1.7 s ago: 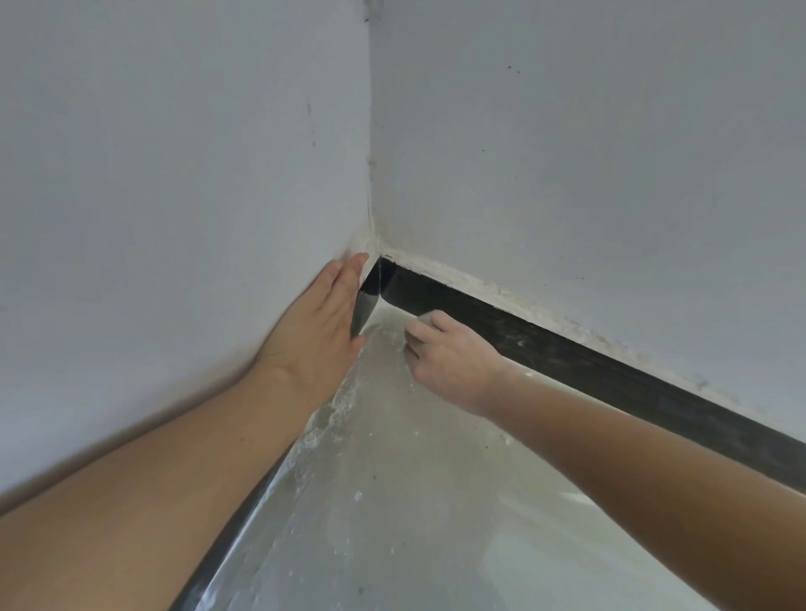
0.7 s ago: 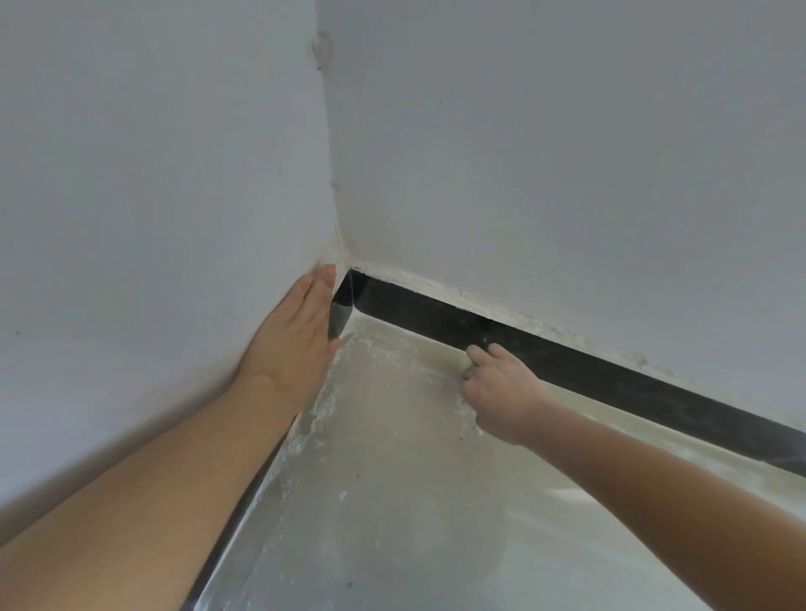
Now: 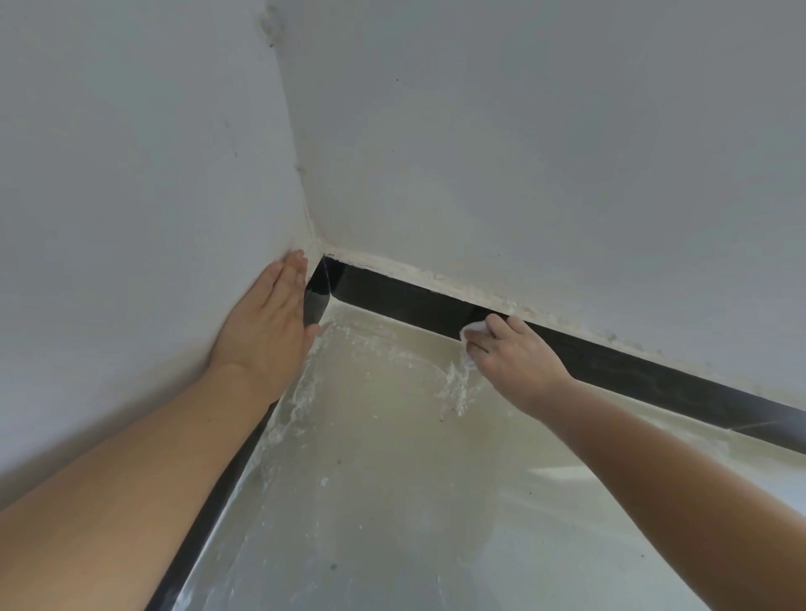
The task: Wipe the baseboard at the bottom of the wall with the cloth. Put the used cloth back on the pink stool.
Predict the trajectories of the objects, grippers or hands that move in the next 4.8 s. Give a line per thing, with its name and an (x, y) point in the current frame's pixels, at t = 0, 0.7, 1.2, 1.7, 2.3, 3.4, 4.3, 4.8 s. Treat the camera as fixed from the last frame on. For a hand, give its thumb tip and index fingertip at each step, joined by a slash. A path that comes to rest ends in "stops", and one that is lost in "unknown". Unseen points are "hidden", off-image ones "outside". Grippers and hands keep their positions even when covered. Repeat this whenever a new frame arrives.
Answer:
white cloth: (474, 334) (403, 309) (492, 399) (503, 366) (455, 338) (565, 408) hidden hidden
left hand: (325, 318)/(312, 256) (334, 315)/(314, 253) (401, 338)/(411, 288) (422, 340)/(437, 294) (419, 336)/(434, 292) (417, 378)/(424, 318) unknown
right hand: (509, 370)/(491, 359) (431, 324)/(414, 320) (518, 410)/(490, 399) (528, 398)/(511, 382) (475, 356)/(450, 343) (592, 408)/(570, 407) unknown

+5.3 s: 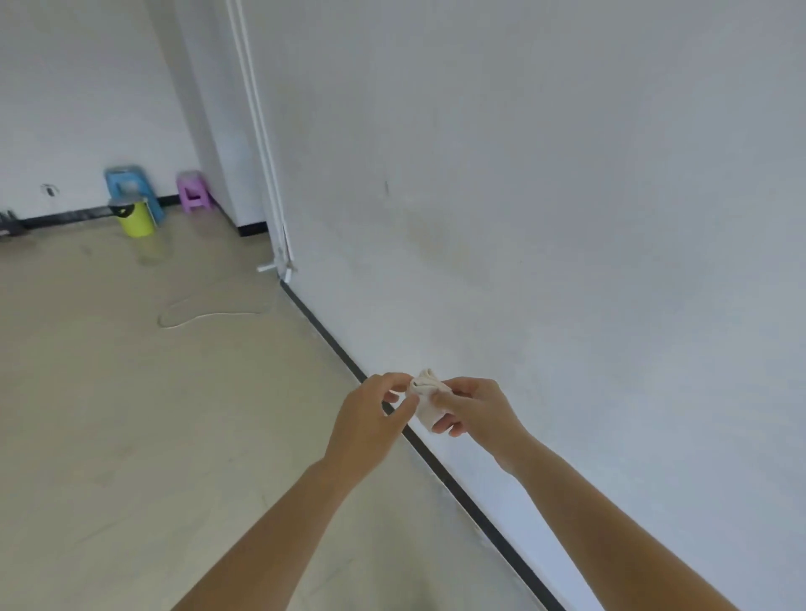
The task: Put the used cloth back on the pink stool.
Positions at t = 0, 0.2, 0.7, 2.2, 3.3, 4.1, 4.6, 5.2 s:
white cloth: (427, 397) (364, 312) (274, 218) (154, 156) (129, 128) (152, 116) (160, 122) (175, 152)
left hand: (417, 394)/(421, 383) (354, 304)/(357, 305) (264, 214)/(268, 210) (143, 157)/(144, 158) (121, 127)/(124, 129) (154, 117)/(155, 120) (161, 125)/(159, 125) (172, 152)/(174, 151)
right hand: (425, 395)/(424, 406) (363, 303)/(362, 313) (283, 213)/(277, 219) (160, 148)/(159, 150) (135, 121)/(134, 121) (150, 109)/(149, 111) (161, 111)/(162, 114) (180, 152)/(177, 153)

